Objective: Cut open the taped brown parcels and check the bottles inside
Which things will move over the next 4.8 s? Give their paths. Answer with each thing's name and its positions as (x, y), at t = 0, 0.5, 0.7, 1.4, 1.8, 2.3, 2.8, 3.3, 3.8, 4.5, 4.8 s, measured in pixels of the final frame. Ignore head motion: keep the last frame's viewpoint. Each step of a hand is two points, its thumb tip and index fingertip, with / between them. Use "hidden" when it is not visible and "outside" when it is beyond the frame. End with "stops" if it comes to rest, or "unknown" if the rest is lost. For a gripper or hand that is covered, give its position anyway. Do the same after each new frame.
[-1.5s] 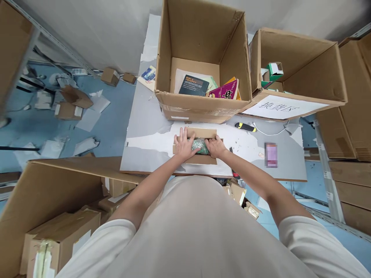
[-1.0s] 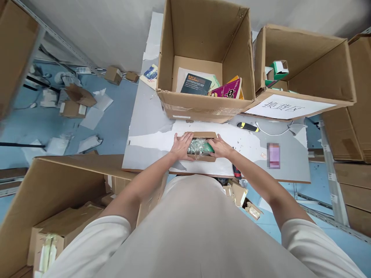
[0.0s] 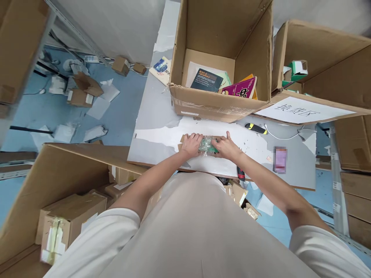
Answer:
small opened brown parcel: (207, 146) (208, 145) (209, 145) (209, 143) (212, 144) (210, 135) stops
green and white product box: (208, 145) (208, 144) (209, 144) (210, 142) (213, 141) (265, 156) (211, 164) (212, 162) (211, 158) (217, 163) (217, 164)
clear plastic wrap: (205, 144) (206, 144) (206, 144) (204, 140) (205, 140) (200, 127) (213, 135) stops
left hand: (203, 154)/(202, 135) (199, 154)/(199, 135) (199, 152)/(198, 137) (201, 157)/(199, 130) (200, 156)/(198, 130) (199, 143)/(195, 117) (213, 178)/(210, 152) (210, 171)/(210, 152) (212, 168)/(209, 150) (211, 158)/(211, 143) (209, 164)/(218, 155)
right hand: (214, 153)/(214, 144) (222, 153)/(217, 144) (220, 151)/(215, 143) (215, 152)/(218, 134) (224, 147)/(224, 126) (267, 166)/(277, 139) (212, 171)/(209, 154) (215, 170)/(212, 155) (219, 163)/(214, 153) (218, 172)/(212, 161) (221, 172)/(221, 166)

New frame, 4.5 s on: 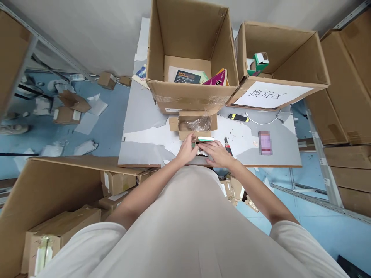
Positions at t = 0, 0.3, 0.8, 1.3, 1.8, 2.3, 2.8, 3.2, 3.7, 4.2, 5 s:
green and white product box: (202, 147) (202, 148) (198, 149) (201, 149) (213, 147) (213, 147) (213, 147) (209, 148) (206, 150) (203, 151) (197, 150)
cream white bottle: hidden (202, 147) (199, 149) (208, 135) (224, 116) (231, 114) (232, 116) (227, 115) (225, 123) (222, 134) (200, 149)
left hand: (197, 146)/(195, 132) (196, 151)/(204, 142) (201, 157)/(202, 140) (206, 157)/(193, 133) (211, 144)/(208, 133) (213, 136)/(214, 133) (214, 139)/(220, 134) (218, 142)/(210, 131) (196, 139)/(214, 137) (205, 164)/(200, 143) (204, 159)/(198, 143)
right hand: (206, 157)/(198, 147) (208, 157)/(208, 152) (204, 149)/(200, 150) (219, 128)/(216, 120) (251, 93)/(237, 82) (250, 94)/(242, 82) (264, 91)/(244, 84) (252, 89)/(243, 86) (249, 118)/(242, 85) (233, 146)/(238, 122) (204, 160)/(198, 149)

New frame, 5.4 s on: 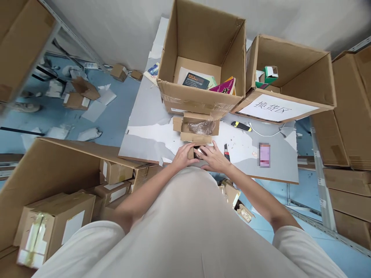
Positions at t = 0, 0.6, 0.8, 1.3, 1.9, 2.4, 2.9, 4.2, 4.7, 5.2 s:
small opened brown parcel: (197, 127) (197, 127) (197, 127) (197, 127) (197, 127) (200, 127) (199, 127) (201, 131) (244, 176) (274, 225)
green and white product box: (197, 152) (202, 149) (200, 150) (198, 149) (201, 151) (200, 152) (361, 59) (278, 91) stops
left hand: (200, 162)/(196, 144) (199, 159)/(199, 152) (199, 158)/(196, 146) (198, 156)/(195, 144) (196, 158)/(197, 148) (193, 138)/(186, 125) (192, 139)/(187, 128) (186, 144)/(184, 135) (217, 176)/(224, 156) unknown
right hand: (201, 168)/(196, 152) (213, 136)/(206, 129) (203, 156)/(197, 148) (202, 157)/(197, 149) (201, 162)/(198, 151) (201, 161)/(199, 152) (362, 69)/outside (211, 143)/(213, 140) (230, 196)/(254, 199) (257, 240)/(263, 246)

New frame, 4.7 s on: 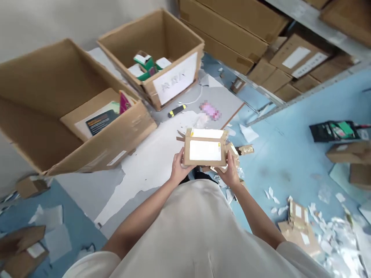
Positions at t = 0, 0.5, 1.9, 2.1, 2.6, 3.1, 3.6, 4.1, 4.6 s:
small opened brown parcel: (205, 148) (250, 149) hidden hidden hidden hidden hidden hidden hidden
large taped parcel with white labels and handwriting: outside outside outside outside outside outside outside (78, 236) (89, 226)
right hand: (215, 167)/(227, 151) (255, 167)/(261, 165) (153, 188)/(148, 188) (124, 259)/(113, 268) outside outside outside (81, 200)/(79, 196) (54, 237)/(6, 242)

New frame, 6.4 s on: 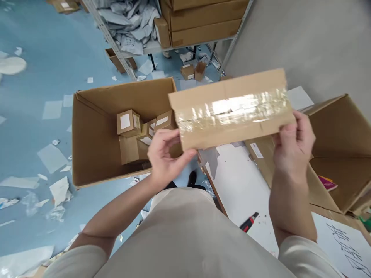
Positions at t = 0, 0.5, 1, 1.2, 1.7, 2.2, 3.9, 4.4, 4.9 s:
brown parcel with shiny tape: (232, 110) (235, 155) (231, 153) stops
small taped parcel with white labels: (128, 122) (128, 122) (128, 122) (128, 122) (128, 122) (124, 126) (266, 198) (247, 192) (244, 190)
left hand: (193, 152)/(178, 132) (229, 172)/(221, 166) (218, 167)/(215, 162) (193, 153)/(192, 149) (129, 132)/(112, 131) (127, 139)/(115, 133) (250, 191)/(252, 177) unknown

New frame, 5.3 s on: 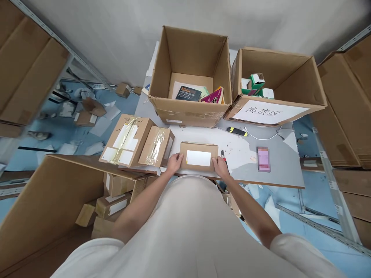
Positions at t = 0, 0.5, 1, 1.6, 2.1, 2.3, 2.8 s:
left hand: (182, 154)/(183, 156) (178, 155)/(181, 155) (184, 163)/(184, 158) (182, 149)/(182, 155) (185, 163)/(184, 155) (184, 158)/(184, 156) (181, 151)/(181, 156)
right hand: (213, 158)/(213, 161) (217, 161)/(214, 159) (211, 167)/(211, 160) (216, 152)/(214, 155) (212, 165)/(213, 153) (212, 161)/(211, 156) (214, 154)/(212, 158)

